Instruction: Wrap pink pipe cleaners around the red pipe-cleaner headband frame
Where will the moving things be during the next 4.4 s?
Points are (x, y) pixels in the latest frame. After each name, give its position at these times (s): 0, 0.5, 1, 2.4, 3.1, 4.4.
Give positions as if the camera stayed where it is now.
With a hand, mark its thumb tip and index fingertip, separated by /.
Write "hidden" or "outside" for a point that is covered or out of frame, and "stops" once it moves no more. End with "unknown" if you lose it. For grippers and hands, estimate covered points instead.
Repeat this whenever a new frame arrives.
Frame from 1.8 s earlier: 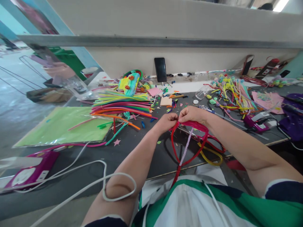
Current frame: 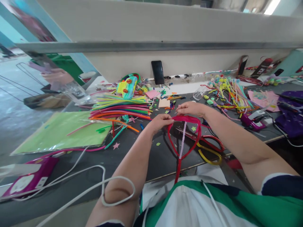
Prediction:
red pipe-cleaner frame with pink wrapping: (183, 137) (180, 125) (181, 124) (185, 128) stops
left hand: (175, 121)/(172, 123) (167, 113)/(165, 118) (168, 113)/(166, 118) (172, 116)/(167, 119) (173, 114)/(172, 116) (169, 112)/(170, 114)
right hand: (179, 113)/(178, 113) (206, 105)/(204, 101) (199, 100)/(194, 105) (195, 114)/(196, 117) (197, 109)/(196, 115) (194, 117)/(194, 119)

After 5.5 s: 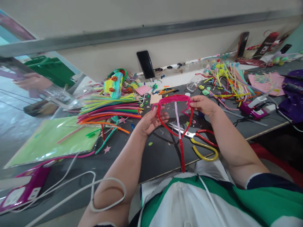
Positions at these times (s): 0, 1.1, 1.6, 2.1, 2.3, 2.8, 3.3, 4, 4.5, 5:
red pipe-cleaner frame with pink wrapping: (178, 117) (177, 102) (179, 103) (151, 98) (147, 96) (146, 93) (151, 92) (151, 93) (152, 93) (150, 91)
left hand: (157, 108)/(164, 108) (174, 116)/(175, 118) (176, 119)/(177, 120) (163, 111)/(164, 107) (162, 111)/(163, 107) (157, 107)/(160, 104) (159, 108)/(158, 107) (161, 109)/(161, 111) (162, 110)/(162, 112) (161, 109)/(161, 109)
right hand: (190, 105)/(188, 105) (195, 98)/(191, 97) (198, 93)/(196, 95) (195, 91)/(191, 90) (183, 98)/(181, 97) (162, 117)/(163, 116) (167, 114)/(166, 114) (166, 116)/(167, 117) (167, 116)/(167, 117) (168, 114)/(168, 115)

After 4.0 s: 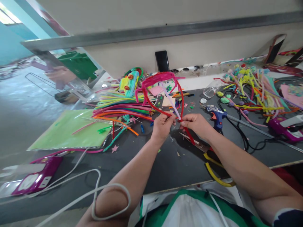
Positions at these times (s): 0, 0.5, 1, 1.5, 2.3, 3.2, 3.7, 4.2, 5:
red pipe-cleaner frame with pink wrapping: (167, 96) (168, 97) (166, 95) (166, 97) (166, 96) (166, 96) (159, 102) (166, 96) (165, 95)
left hand: (175, 116)/(175, 117) (176, 117)/(176, 119) (175, 116)/(174, 115) (177, 117)/(176, 118) (175, 116)/(174, 117) (162, 112)/(168, 104) (169, 113)/(172, 108) (174, 115)/(173, 115) (176, 115)/(178, 118)

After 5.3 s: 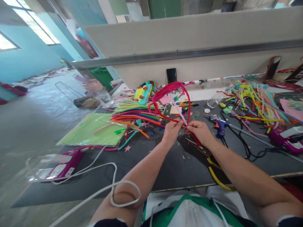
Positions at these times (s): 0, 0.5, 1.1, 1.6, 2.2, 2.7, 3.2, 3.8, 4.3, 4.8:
red pipe-cleaner frame with pink wrapping: (175, 105) (175, 104) (174, 104) (169, 107) (189, 118) (192, 118) (189, 120) (189, 128) (192, 131) (195, 132)
left hand: (183, 121)/(184, 124) (184, 122)/(184, 124) (179, 119)/(181, 118) (181, 120)/(182, 121) (189, 128)/(192, 129) (178, 119)/(182, 119) (177, 119)/(182, 116) (181, 123)/(187, 118) (187, 128)/(192, 122) (175, 114)/(183, 117)
right hand: (186, 127)/(186, 129) (186, 128)/(187, 129) (187, 125)/(187, 125) (191, 121)/(188, 121) (204, 113)/(199, 111) (206, 111)/(200, 110) (204, 112)/(198, 111) (227, 104)/(222, 109) (208, 114)/(206, 115) (209, 114)/(207, 113)

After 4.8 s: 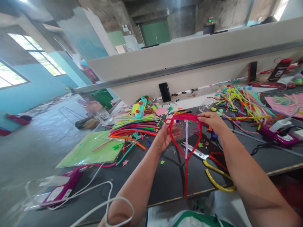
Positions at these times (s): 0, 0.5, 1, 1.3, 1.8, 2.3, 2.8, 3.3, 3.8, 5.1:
red pipe-cleaner frame with pink wrapping: (187, 137) (184, 140) (182, 143) (182, 144) (181, 143) (183, 143) (185, 143) stops
left hand: (166, 123)/(175, 124) (172, 122)/(172, 123) (169, 127)/(168, 130) (169, 127)/(168, 130) (166, 127)/(167, 127) (168, 128)/(169, 128) (171, 131)/(171, 132) (166, 127)/(168, 129) (164, 126)/(166, 128) (148, 123)/(149, 123)
right hand: (197, 119)/(195, 118) (194, 122)/(192, 121) (195, 120)/(193, 123) (191, 127)/(194, 130) (190, 128)/(190, 128) stops

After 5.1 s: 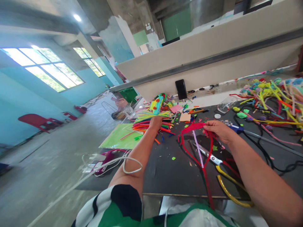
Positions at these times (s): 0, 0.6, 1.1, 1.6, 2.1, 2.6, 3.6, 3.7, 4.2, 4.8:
pink pipe cleaner: hidden (172, 108) (186, 136) (155, 129) (188, 127) (185, 134) (192, 131) (192, 130) (184, 140) (183, 137)
left hand: (162, 120)/(164, 120) (156, 107)/(159, 105) (182, 140)/(184, 143) (146, 130)/(153, 128) (188, 136)/(187, 137) (192, 135)/(193, 136) (201, 129)/(202, 128) (201, 128)/(202, 127) (176, 127)/(176, 128) (165, 137)/(165, 140)
right hand: (202, 128)/(204, 128) (202, 127)/(203, 127) (203, 127)/(201, 124) (205, 125)/(202, 121) (205, 125)/(202, 121) (204, 127)/(202, 123) (199, 132)/(197, 128) (199, 133)/(198, 130) (200, 129)/(199, 130) (203, 125)/(203, 129)

